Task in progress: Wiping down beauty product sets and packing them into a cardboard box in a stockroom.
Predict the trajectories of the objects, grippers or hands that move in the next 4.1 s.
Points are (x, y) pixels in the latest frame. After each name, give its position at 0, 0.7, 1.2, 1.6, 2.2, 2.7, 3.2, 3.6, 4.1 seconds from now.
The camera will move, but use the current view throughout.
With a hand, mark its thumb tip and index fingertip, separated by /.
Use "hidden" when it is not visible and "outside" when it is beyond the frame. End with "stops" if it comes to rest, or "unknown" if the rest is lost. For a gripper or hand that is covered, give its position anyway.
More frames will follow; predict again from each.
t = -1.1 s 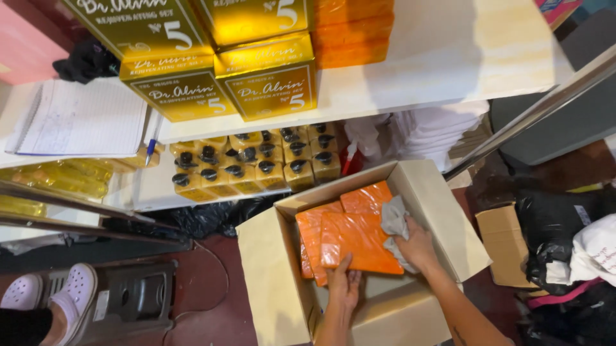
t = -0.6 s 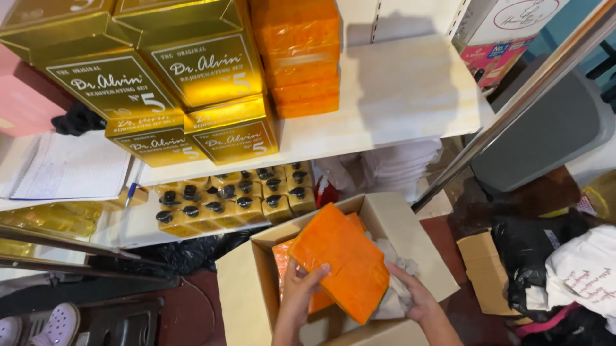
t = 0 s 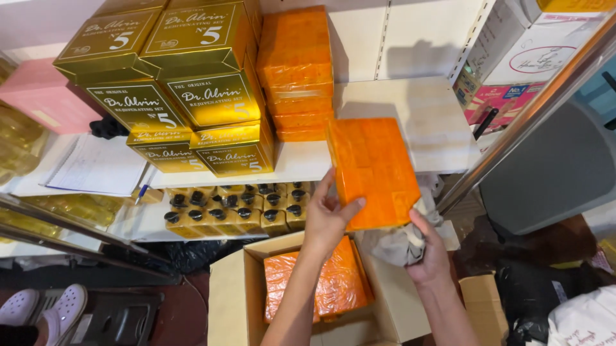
orange plastic-wrapped pack: (372, 173) (296, 54) (302, 45) (315, 57) hidden hidden hidden hidden hidden
orange plastic-wrapped pack: (341, 278) (341, 278) (341, 278) (341, 278) (322, 266) (334, 271) (329, 265) (297, 281) (311, 279)
grey wiping cloth: (404, 237) (333, 109) (344, 76) (347, 85) (357, 273) (363, 289) (375, 296) (321, 272) (358, 259)
left hand: (361, 203)/(335, 171) (290, 108)/(270, 75) (287, 75)/(287, 43) (304, 71)/(295, 39) (310, 272)/(297, 255) (334, 311)/(335, 318) (322, 291)/(323, 288) (284, 279)/(285, 288) (268, 269)/(289, 278)
right hand: (414, 213)/(401, 202) (330, 83)/(334, 72) (325, 66)/(338, 55) (334, 50)/(348, 48) (348, 282)/(365, 266) (353, 294)/(375, 284) (365, 292)/(374, 293) (311, 291)/(327, 271) (351, 280)/(356, 260)

